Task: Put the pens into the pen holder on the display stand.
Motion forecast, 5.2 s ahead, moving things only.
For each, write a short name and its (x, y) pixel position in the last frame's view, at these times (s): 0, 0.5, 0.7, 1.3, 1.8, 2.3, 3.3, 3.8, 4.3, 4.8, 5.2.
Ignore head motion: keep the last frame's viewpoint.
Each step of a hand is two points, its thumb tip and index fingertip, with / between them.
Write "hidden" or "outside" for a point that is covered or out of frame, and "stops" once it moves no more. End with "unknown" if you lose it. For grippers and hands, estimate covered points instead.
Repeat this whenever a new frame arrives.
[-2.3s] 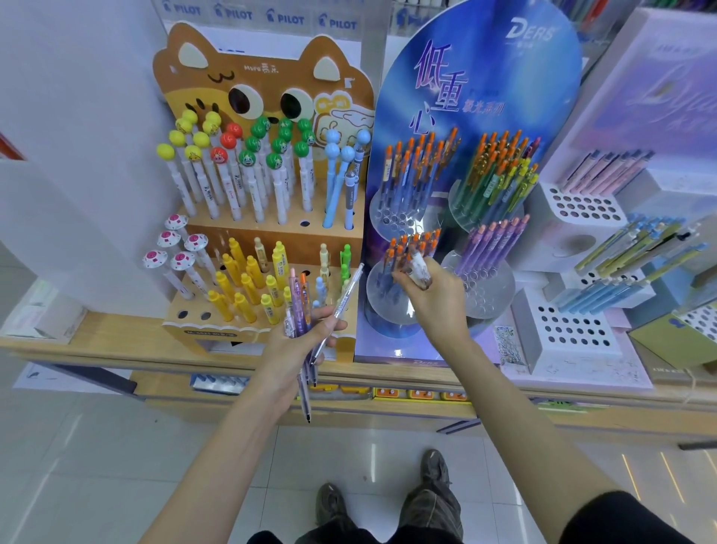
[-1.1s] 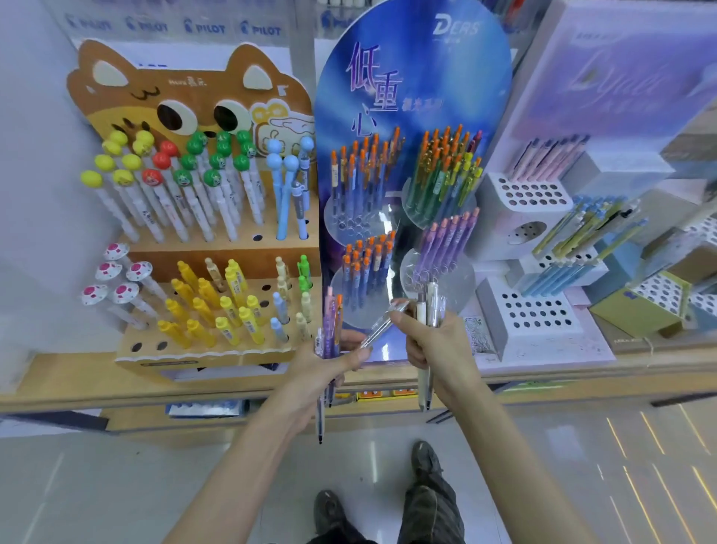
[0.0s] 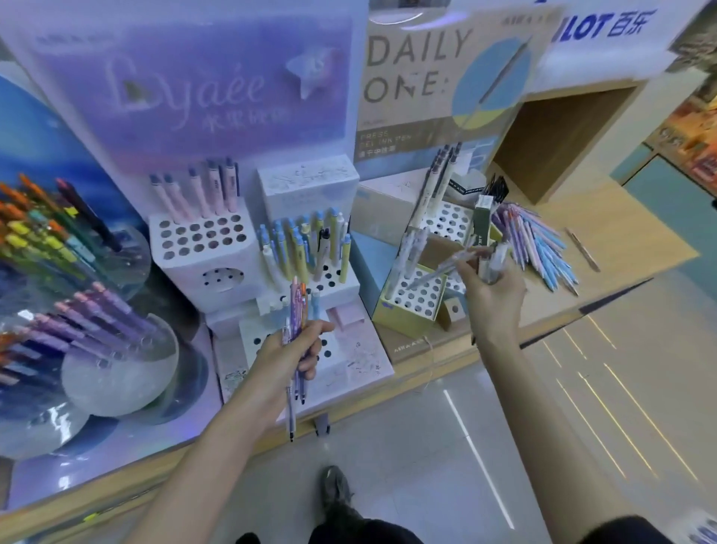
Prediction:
clear gel pen: (439, 271) (413, 258) (413, 256) hidden hidden hidden hidden hidden hidden hidden hidden
purple pen: (295, 322) (292, 312) (293, 310) (263, 316) (92, 409) (41, 393) (2, 371) (28, 361) outside hidden hidden
blue pen with orange top: (303, 328) (299, 320) (300, 318) (281, 319) (128, 432) (67, 460) (3, 453) outside outside outside outside
clear gel pen: (289, 381) (290, 369) (290, 368) (266, 387) (63, 500) outside outside outside outside outside outside
clear gel pen: (491, 269) (445, 251) (441, 252) (366, 326) (175, 393) (125, 405) (40, 362) (64, 351) (34, 360) (1, 530) outside
white gel pen: (496, 262) (443, 244) (440, 244) (360, 318) (164, 385) (114, 397) (35, 354) (60, 342) (31, 351) outside outside
white gel pen: (484, 267) (436, 252) (433, 254) (354, 325) (158, 395) (108, 406) (31, 363) (55, 352) (26, 365) outside outside
left hand: (317, 323)/(331, 329) (315, 309)/(328, 315) (317, 308)/(328, 314) (281, 320)/(300, 321) (107, 412)/(142, 410) (28, 463)/(55, 464) outside outside outside outside outside
right hand: (460, 258)/(464, 251) (415, 254)/(425, 259) (412, 256)/(424, 263) (331, 278)/(327, 307) (97, 365)/(115, 374) (82, 348)/(79, 380) (5, 355)/(35, 384) (15, 352)/(60, 367) outside/(31, 373) outside outside

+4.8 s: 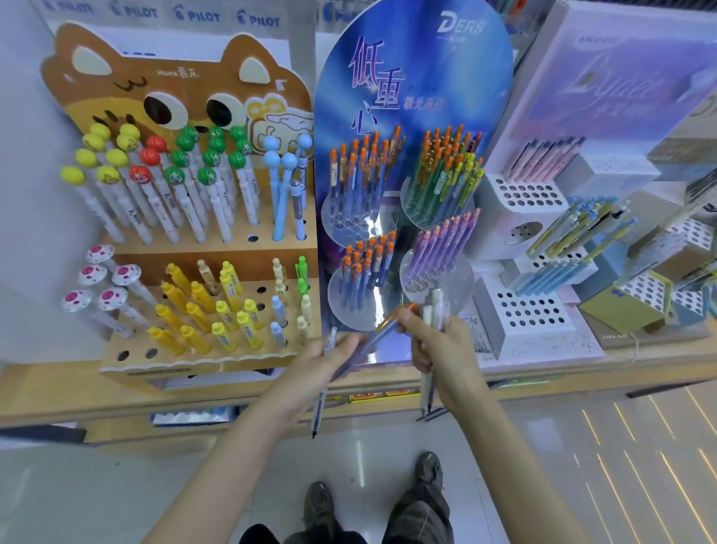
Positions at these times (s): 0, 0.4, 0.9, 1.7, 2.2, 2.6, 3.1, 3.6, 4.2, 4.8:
blue pen with orange top: (373, 339) (381, 289) (366, 287) (342, 269) (345, 271) (337, 275) (337, 280) (337, 280) hidden hidden
clear gel pen: (324, 381) (290, 378) (288, 375) (289, 358) (291, 355) (288, 349) (324, 338) (482, 313) outside (684, 261)
clear gel pen: (436, 353) (428, 288) (394, 285) (353, 248) (351, 241) (349, 249) (393, 331) (534, 350) outside outside
white gel pen: (432, 345) (429, 281) (392, 278) (350, 242) (348, 236) (347, 243) (385, 323) (528, 340) outside outside
white gel pen: (426, 353) (421, 289) (388, 285) (347, 249) (345, 242) (343, 249) (380, 328) (520, 344) outside outside
left hand: (355, 332)/(374, 335) (310, 318)/(327, 340) (299, 345)/(299, 339) (301, 329)/(309, 326) (300, 327)/(309, 323) (299, 319)/(308, 314) (345, 319)/(338, 311) (459, 325)/(470, 319) (580, 307)/(591, 303) (583, 315)/(596, 310)
right hand: (400, 311)/(405, 328) (397, 276)/(393, 290) (370, 278)/(373, 290) (341, 248)/(358, 267) (339, 249)/(354, 262) (328, 261)/(350, 269) (340, 300)/(343, 303) (493, 306)/(505, 322) outside (702, 252)/(702, 262)

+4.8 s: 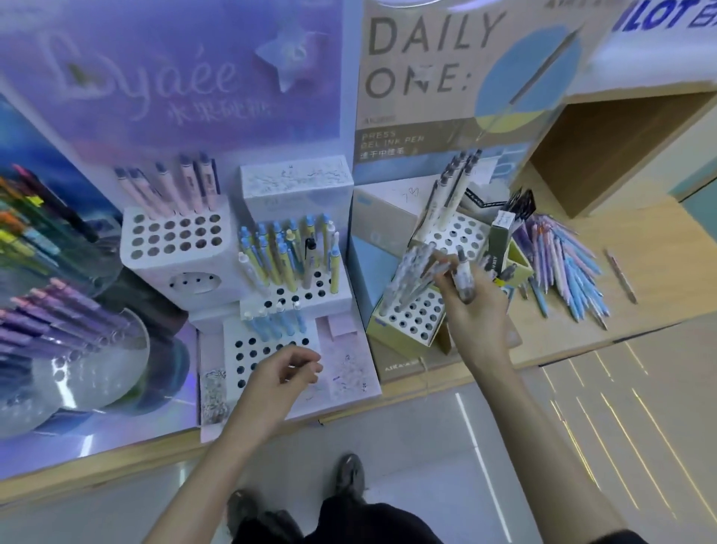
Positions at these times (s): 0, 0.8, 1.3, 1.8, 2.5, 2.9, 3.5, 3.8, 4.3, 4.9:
clear gel pen: (423, 286) (407, 289) hidden hidden hidden hidden hidden hidden hidden hidden
clear gel pen: (465, 283) (430, 284) (402, 370) (323, 371) (443, 289) (423, 299) (401, 296) (397, 297) hidden hidden
white gel pen: (463, 274) (428, 276) (403, 340) (318, 352) (338, 316) (322, 301) (330, 292) (342, 291) (466, 255) (493, 201)
white gel pen: (457, 280) (422, 283) (388, 350) (302, 360) (326, 323) (310, 308) (317, 298) (328, 297) (434, 238) (441, 215)
left hand: (314, 366)/(320, 363) (321, 367)/(328, 364) (400, 367)/(395, 356) (323, 364)/(340, 380) (340, 328)/(355, 336) (324, 319)/(338, 328) (331, 311)/(346, 322) (345, 311)/(361, 321) (438, 247)/(440, 258) (436, 219)/(434, 206)
right hand: (439, 275)/(445, 285) (405, 284)/(423, 291) (400, 288)/(379, 315) (337, 321)/(324, 333) (432, 281)/(438, 287) (411, 299)/(411, 301) (395, 297)/(409, 314) (388, 309)/(418, 335) (467, 226)/(461, 223) (479, 192)/(476, 195)

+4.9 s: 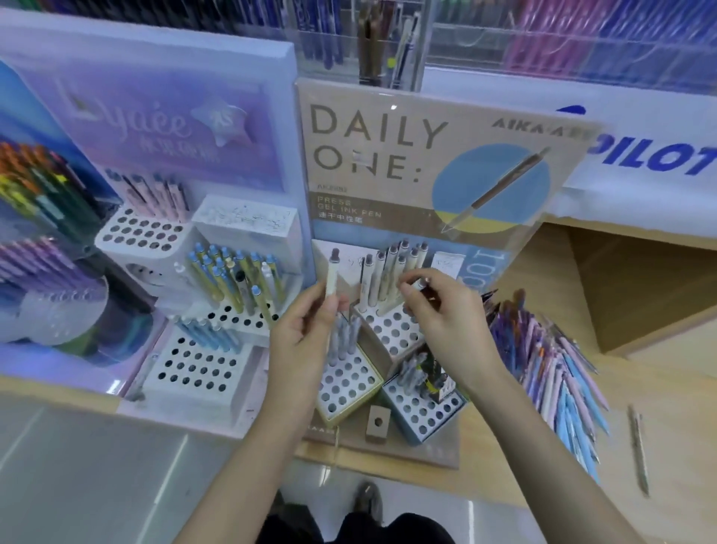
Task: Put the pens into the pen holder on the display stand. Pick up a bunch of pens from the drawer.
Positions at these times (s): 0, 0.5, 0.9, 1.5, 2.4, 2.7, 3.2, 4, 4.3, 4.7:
white gel pen: (398, 297) (384, 286) (388, 285) (388, 285) (388, 285) hidden hidden hidden hidden hidden
white gel pen: (332, 292) (338, 286) (361, 282) (373, 282) (371, 280) hidden hidden hidden hidden hidden
clear gel pen: (639, 451) (639, 451) (639, 451) (639, 451) (639, 451) (632, 441) (621, 426) (608, 421) (639, 400) (631, 390)
bunch of pastel pens: hidden hidden hidden hidden (544, 381) (544, 381) (544, 381) (540, 380) (559, 388) (583, 400)
left hand: (334, 294)/(342, 280) (341, 280)/(341, 267) (363, 285)/(361, 270) (374, 288)/(368, 280) (415, 334)/(390, 310) (542, 394)/(533, 379) (559, 409)/(509, 377) (544, 396)/(515, 390) (560, 404)/(561, 406) (595, 424)/(591, 416)
right hand: (403, 284)/(392, 285) (380, 284)/(386, 280) (414, 285)/(427, 279) (462, 324)/(462, 318) (480, 362)/(483, 321) (613, 409)/(605, 390) (623, 433)/(628, 436) (605, 413)/(603, 411) (627, 406)/(629, 409) (612, 355)/(597, 349)

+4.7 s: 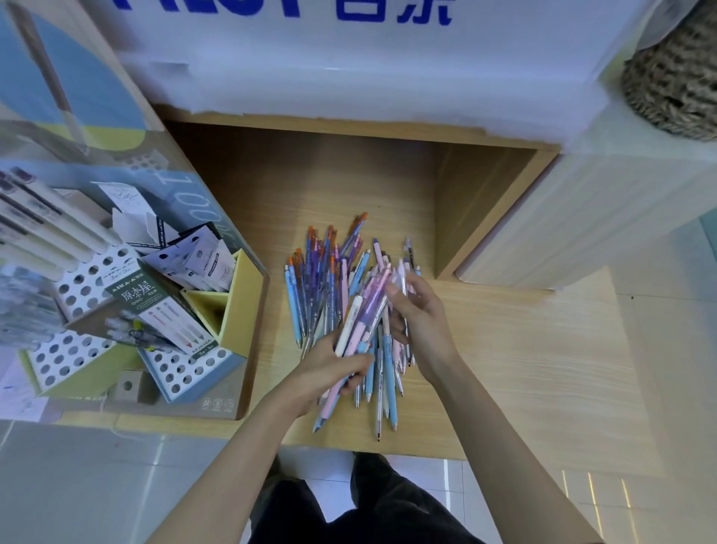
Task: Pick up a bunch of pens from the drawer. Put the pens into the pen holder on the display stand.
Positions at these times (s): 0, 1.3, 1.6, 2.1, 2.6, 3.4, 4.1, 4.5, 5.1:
clear gel pen: (406, 320) hidden hidden hidden hidden outside outside outside hidden
bunch of pastel pens: (356, 337) (311, 330) (317, 329) (315, 328) (281, 306) outside outside outside outside
light blue pen: hidden (405, 296) (411, 301) (416, 305) (361, 343) (86, 430) outside outside outside
pink pen: hidden (396, 293) (408, 305) (422, 302) (365, 343) (99, 425) outside outside outside
left hand: (371, 359)/(365, 352) (332, 349)/(323, 348) (337, 346)/(328, 345) (338, 340)/(331, 340) (313, 297)/(316, 294) outside/(4, 440) outside outside outside
right hand: (387, 283)/(386, 278) (384, 307)/(411, 309) (394, 306)/(412, 314) (406, 309)/(412, 311) (347, 361)/(355, 357) (40, 398)/(38, 403) outside outside outside

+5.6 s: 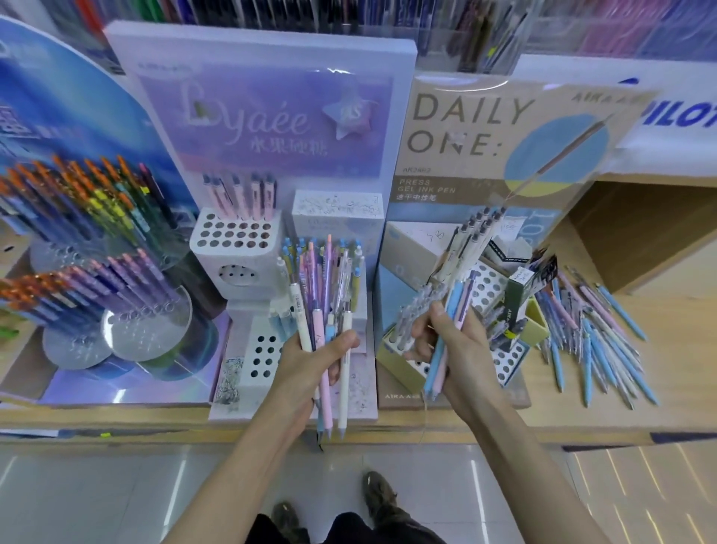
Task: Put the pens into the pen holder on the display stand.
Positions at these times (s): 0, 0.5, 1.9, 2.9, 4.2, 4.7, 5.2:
bunch of pastel pens: (323, 333) (227, 364) (147, 360) (135, 363) (70, 276) (66, 274) (54, 271)
light blue pen: (443, 339) (335, 343) (226, 328) (240, 329) (181, 327) stops
pink pen: (453, 337) (359, 339) (256, 313) (272, 310) (179, 184) (180, 175) (188, 176)
left hand: (356, 338)/(352, 342) (258, 360)/(261, 365) (159, 362)/(188, 359) (161, 359)/(175, 363) (78, 269)/(124, 265) (79, 267)/(116, 264) (75, 265)/(105, 267)
right hand: (434, 301)/(428, 312) (340, 307)/(325, 314) (244, 314)/(256, 312) (266, 308)/(270, 310) (180, 159)/(184, 164) (169, 145)/(186, 153) (180, 145)/(194, 143)

